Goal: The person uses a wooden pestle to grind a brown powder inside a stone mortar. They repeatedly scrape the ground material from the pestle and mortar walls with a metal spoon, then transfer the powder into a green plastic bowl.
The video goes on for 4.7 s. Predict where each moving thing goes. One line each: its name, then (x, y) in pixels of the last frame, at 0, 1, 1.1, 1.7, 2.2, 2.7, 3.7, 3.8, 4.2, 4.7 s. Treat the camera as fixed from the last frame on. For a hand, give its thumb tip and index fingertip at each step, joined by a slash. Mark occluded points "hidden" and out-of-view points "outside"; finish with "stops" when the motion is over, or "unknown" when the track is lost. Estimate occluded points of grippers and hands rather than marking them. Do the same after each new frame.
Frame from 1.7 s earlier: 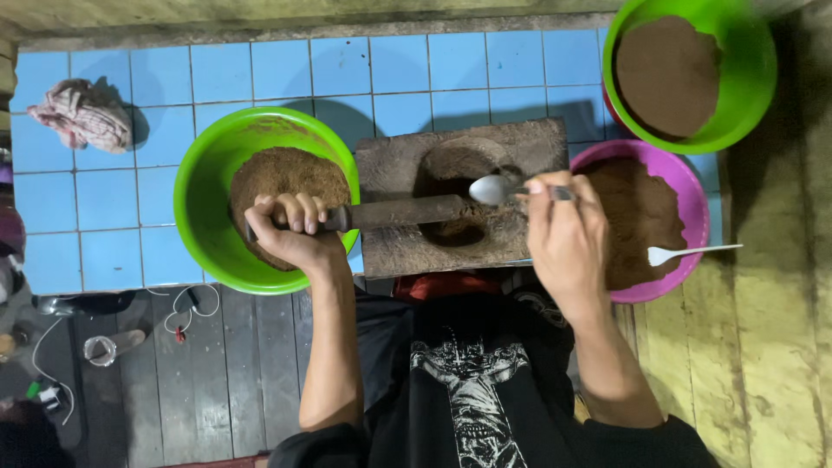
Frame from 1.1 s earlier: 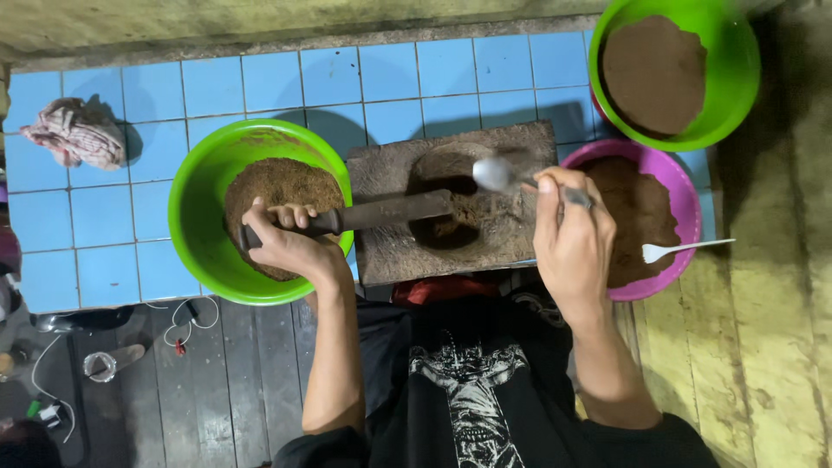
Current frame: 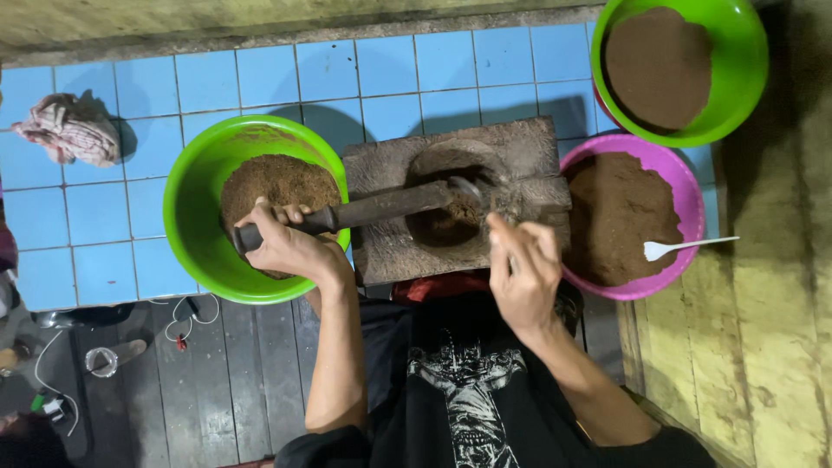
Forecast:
metal spoon: (487, 211) (505, 216) (514, 215) (510, 210) (492, 213) (504, 213) (516, 215) (510, 211) stops
right hand: (499, 235)/(492, 221) (512, 217)/(504, 217) (530, 214)/(518, 214) (525, 208)/(516, 207) (500, 212)/(494, 218) (516, 212)/(509, 213) (537, 211)/(522, 219) (528, 206)/(516, 213) (528, 212)/(516, 215) (521, 209)/(510, 214)

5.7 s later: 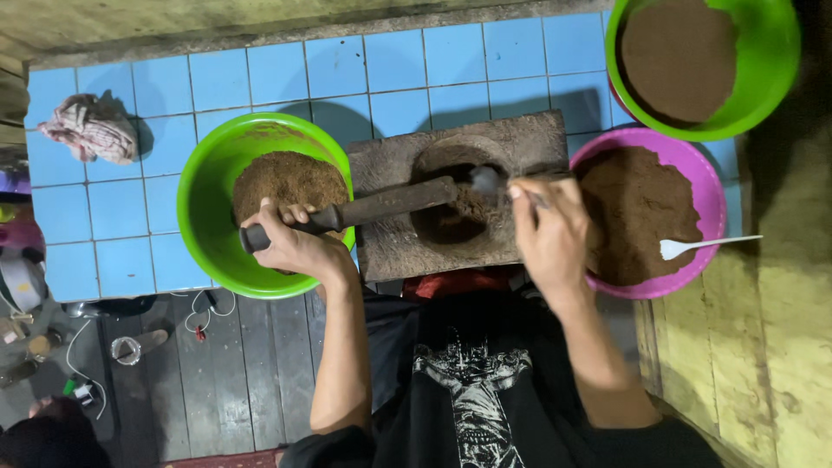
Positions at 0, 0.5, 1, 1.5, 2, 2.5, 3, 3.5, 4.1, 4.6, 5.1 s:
metal spoon: (512, 191) (492, 183) (477, 211) (482, 199) (490, 195) (490, 184) (480, 198) (498, 217) (475, 215) (468, 209) (469, 198)
left hand: (268, 199)/(270, 218) (255, 216)/(271, 228) (262, 231)/(270, 238) (266, 229)/(272, 240) stops
right hand: (519, 190)/(512, 189) (491, 184)/(476, 180) (486, 219)/(467, 212) (497, 211)/(485, 209) (505, 209)/(488, 206) (502, 189)/(488, 183) (492, 210)/(480, 209) (513, 225)/(505, 220) (477, 225)/(472, 224) (476, 215)/(467, 207) (480, 199)/(466, 197)

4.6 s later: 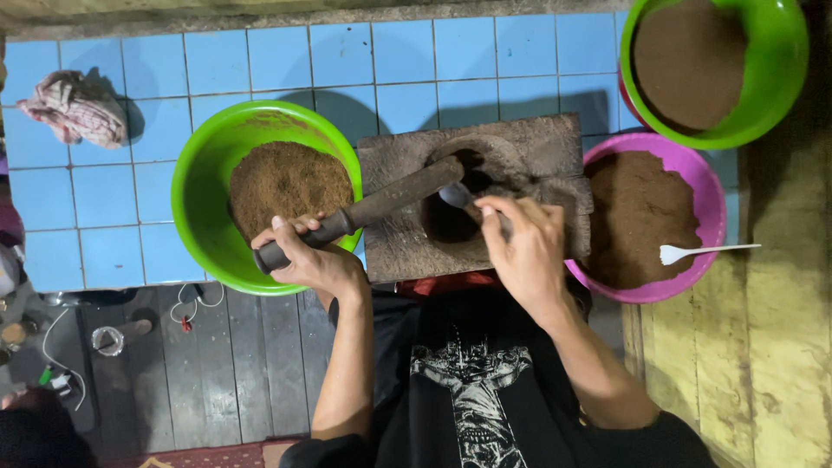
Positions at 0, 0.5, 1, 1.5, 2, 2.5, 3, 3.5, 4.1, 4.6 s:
metal spoon: (478, 209) (482, 199) (496, 197) (457, 198) (457, 207) (456, 203) (462, 203) (510, 226) (516, 231) (518, 220)
right hand: (487, 215)/(477, 207) (493, 200)/(478, 197) (500, 209)/(486, 201) (488, 212)/(467, 211) (470, 213)/(467, 217) (471, 211)/(470, 219) (473, 216)/(475, 220) (509, 228)/(510, 220) (516, 249)/(509, 241) (518, 227)/(508, 232)

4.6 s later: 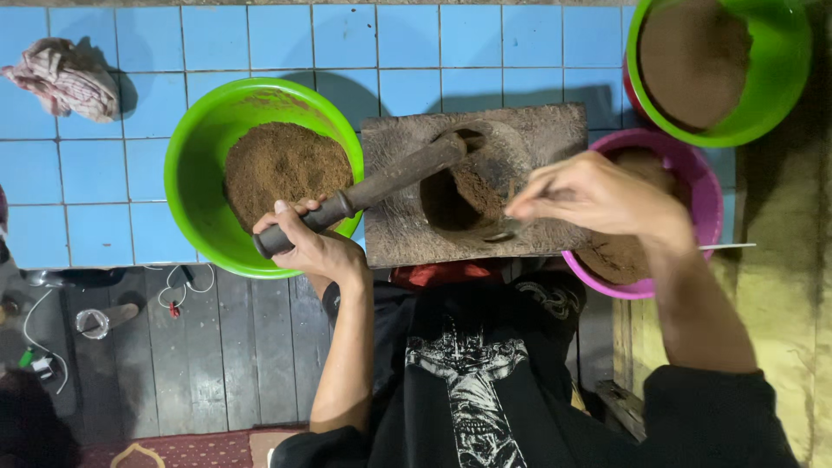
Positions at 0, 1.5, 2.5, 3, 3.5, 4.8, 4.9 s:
metal spoon: (523, 209) (521, 191) (546, 204) (510, 203) (500, 207) (483, 197) (510, 193)
left hand: (278, 204)/(281, 219) (280, 208)/(281, 221) (275, 213)/(272, 222) (273, 212)/(275, 221) (271, 215)/(275, 222) (263, 215)/(285, 214) (264, 212)/(285, 211)
right hand: (522, 215)/(511, 221) (523, 199)/(521, 195) (527, 207)/(519, 199) (517, 209)/(511, 208) (501, 216)/(500, 221) (480, 196)/(478, 195) (516, 196)/(510, 190)

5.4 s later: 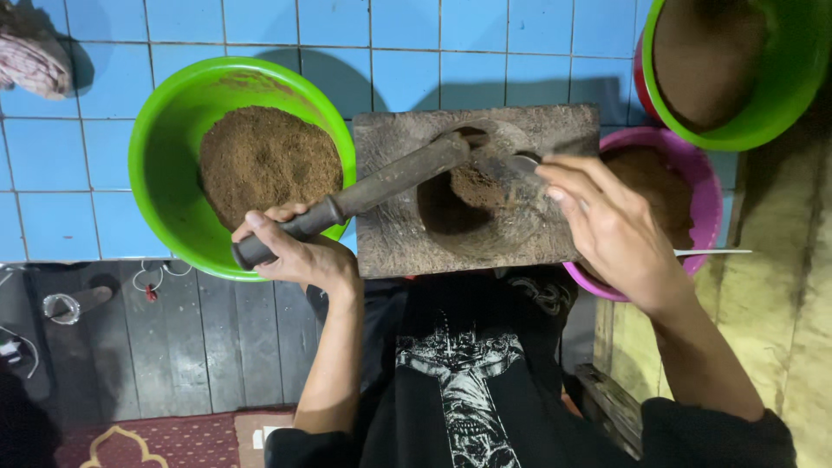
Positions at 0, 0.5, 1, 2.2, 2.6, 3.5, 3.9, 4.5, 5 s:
metal spoon: (546, 175) (509, 181) (505, 164) (482, 171) (469, 204) (534, 169) (537, 182) (525, 188) (514, 193)
left hand: (250, 217)/(259, 226) (255, 215)/(259, 222) (266, 209)/(270, 222) (265, 221)/(257, 222) (265, 222)/(256, 224) (265, 222)/(260, 226) (272, 213)/(273, 225) stops
right hand: (556, 195)/(540, 170) (516, 190)/(504, 185) (522, 177)/(506, 178) (491, 186)/(476, 185) (473, 217)/(460, 209) (544, 183)/(529, 177) (545, 192)/(545, 190) (519, 180)/(522, 174) (527, 200)/(535, 197)

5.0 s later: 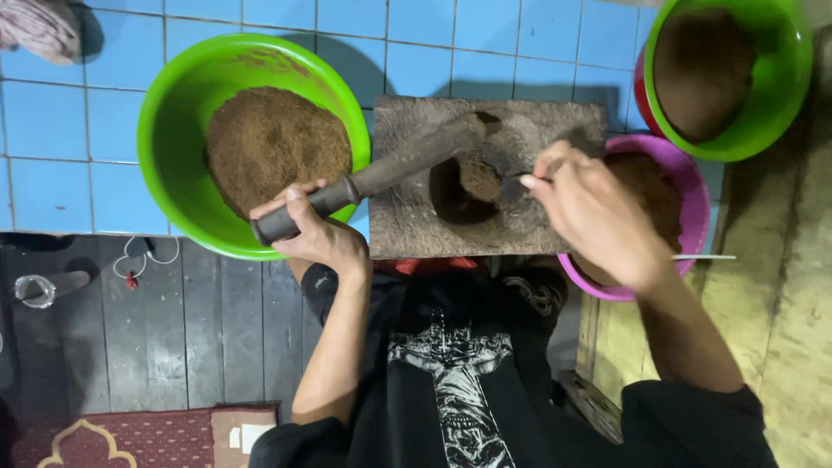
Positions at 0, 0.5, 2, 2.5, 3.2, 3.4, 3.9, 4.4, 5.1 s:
metal spoon: (525, 182) (541, 189) (514, 181) (512, 175) (522, 175) (512, 180) (548, 168) (557, 199) (523, 210)
right hand: (538, 189)/(545, 187) (538, 174)/(542, 198) (506, 187)/(513, 184) (512, 183)/(514, 198) (520, 186)/(524, 197) (515, 188)/(515, 197) (541, 172)/(536, 175) (557, 194)/(554, 204) (519, 194)/(519, 225)

